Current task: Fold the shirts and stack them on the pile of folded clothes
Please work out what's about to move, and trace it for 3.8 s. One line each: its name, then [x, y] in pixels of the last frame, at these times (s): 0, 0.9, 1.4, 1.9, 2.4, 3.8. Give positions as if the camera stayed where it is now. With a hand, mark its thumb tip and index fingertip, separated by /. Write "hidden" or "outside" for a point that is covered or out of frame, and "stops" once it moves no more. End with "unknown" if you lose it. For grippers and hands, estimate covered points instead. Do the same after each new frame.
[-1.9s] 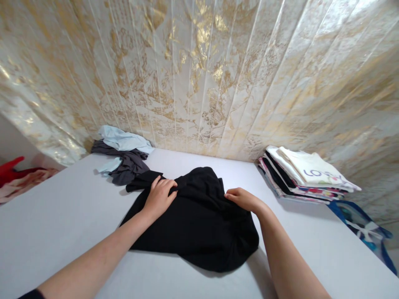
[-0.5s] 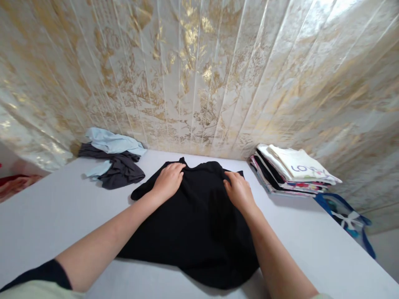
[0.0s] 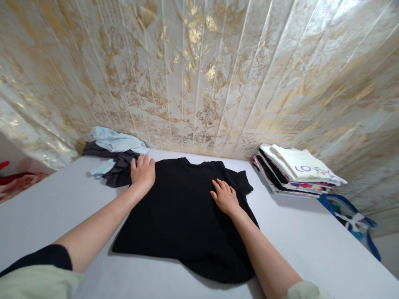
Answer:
black t-shirt: [187, 214] [193, 215] [193, 216] [199, 215] stops
left hand: [153, 168]/[155, 162] [193, 172]/[191, 166] [193, 167]/[190, 162] [193, 167]/[190, 161] unknown
right hand: [212, 191]/[213, 181] [204, 169]/[205, 163] [204, 171]/[206, 164] [241, 174]/[241, 169] [248, 170]/[253, 171] [258, 192]/[258, 188]

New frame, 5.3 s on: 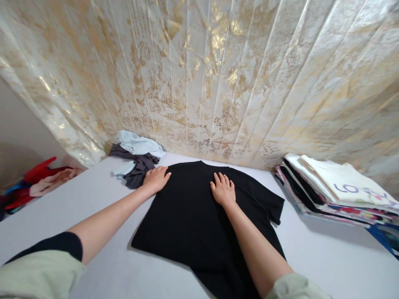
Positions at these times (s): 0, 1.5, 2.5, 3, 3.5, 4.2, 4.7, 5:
black t-shirt: [199, 218] [201, 218] [204, 222] [201, 231] [203, 235] [199, 229] [207, 228] [207, 228]
left hand: [169, 173]/[168, 169] [163, 186]/[161, 187] [152, 234]/[156, 233] [141, 295]/[133, 289] [178, 204]/[178, 197] [189, 181]/[186, 174] [204, 174]/[202, 166] [204, 174]/[202, 166]

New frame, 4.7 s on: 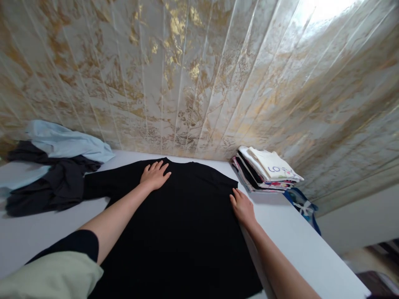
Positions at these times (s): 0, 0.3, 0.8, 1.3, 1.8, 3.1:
black t-shirt: [176, 226] [176, 226] [175, 224] [172, 219] stops
left hand: [170, 172]/[167, 164] [170, 171]/[167, 163] [170, 171]/[167, 163] [170, 172]/[168, 164] [174, 170]/[169, 162] [199, 195]/[197, 181]
right hand: [231, 195]/[233, 189] [236, 185]/[238, 187] [236, 181]/[235, 179] [185, 174]/[187, 166] [194, 171]/[198, 165] [233, 192]/[237, 197]

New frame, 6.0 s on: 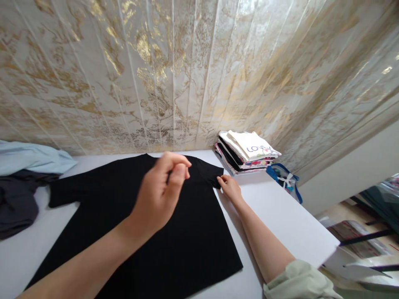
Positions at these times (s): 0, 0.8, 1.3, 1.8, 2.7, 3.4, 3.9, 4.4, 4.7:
black t-shirt: [156, 228] [147, 226] [141, 221] [120, 227] [126, 225] [127, 239] [127, 239] [147, 225] [154, 220]
left hand: [190, 171]/[192, 167] [192, 192]/[191, 180] [191, 192]/[191, 181] [182, 185]/[185, 181] [186, 187]/[187, 176] [179, 204]/[177, 187] [136, 213]/[141, 203] unknown
right hand: [219, 178]/[219, 183] [216, 171]/[222, 168] [217, 163]/[217, 164] [205, 168]/[201, 168] [204, 172]/[200, 168] [187, 173]/[194, 165] [135, 181]/[138, 172] [121, 192]/[122, 180] [121, 192]/[122, 181]

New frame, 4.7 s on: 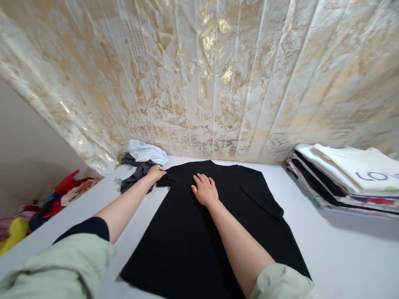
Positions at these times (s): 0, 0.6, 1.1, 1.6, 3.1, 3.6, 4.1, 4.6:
black t-shirt: [216, 219] [219, 221] [217, 222] [216, 221] [210, 219] [206, 212] [206, 211] [205, 216]
left hand: [167, 172]/[164, 171] [191, 166]/[189, 165] [174, 184]/[178, 177] [174, 180]/[173, 182] [171, 192]/[175, 188] [170, 194]/[182, 186] [170, 192]/[178, 186] [172, 191]/[177, 188]
right hand: [193, 185]/[194, 177] [204, 179]/[199, 174] [202, 180]/[200, 173] [187, 189]/[193, 183] [205, 177]/[207, 179] [197, 160]/[196, 160] [195, 169]/[196, 169] [203, 178]/[200, 169]

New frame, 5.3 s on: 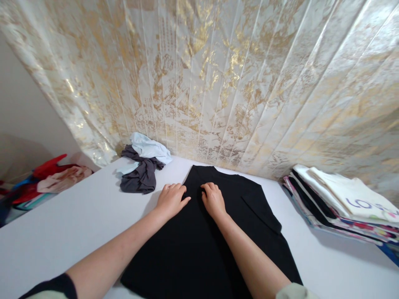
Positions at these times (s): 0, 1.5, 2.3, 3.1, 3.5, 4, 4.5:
black t-shirt: [211, 226] [216, 233] [217, 232] [213, 232] [210, 230] [210, 226] [210, 225]
left hand: [188, 198]/[186, 195] [204, 193]/[201, 185] [205, 188]/[206, 189] [176, 163]/[177, 165] [176, 169]/[173, 170] [168, 169]/[169, 170] [182, 168]/[184, 167]
right hand: [205, 193]/[202, 188] [252, 199]/[256, 192] [253, 199]/[256, 192] [252, 199]/[255, 192] [233, 192]/[233, 184] [180, 184]/[184, 174] [182, 184]/[184, 175]

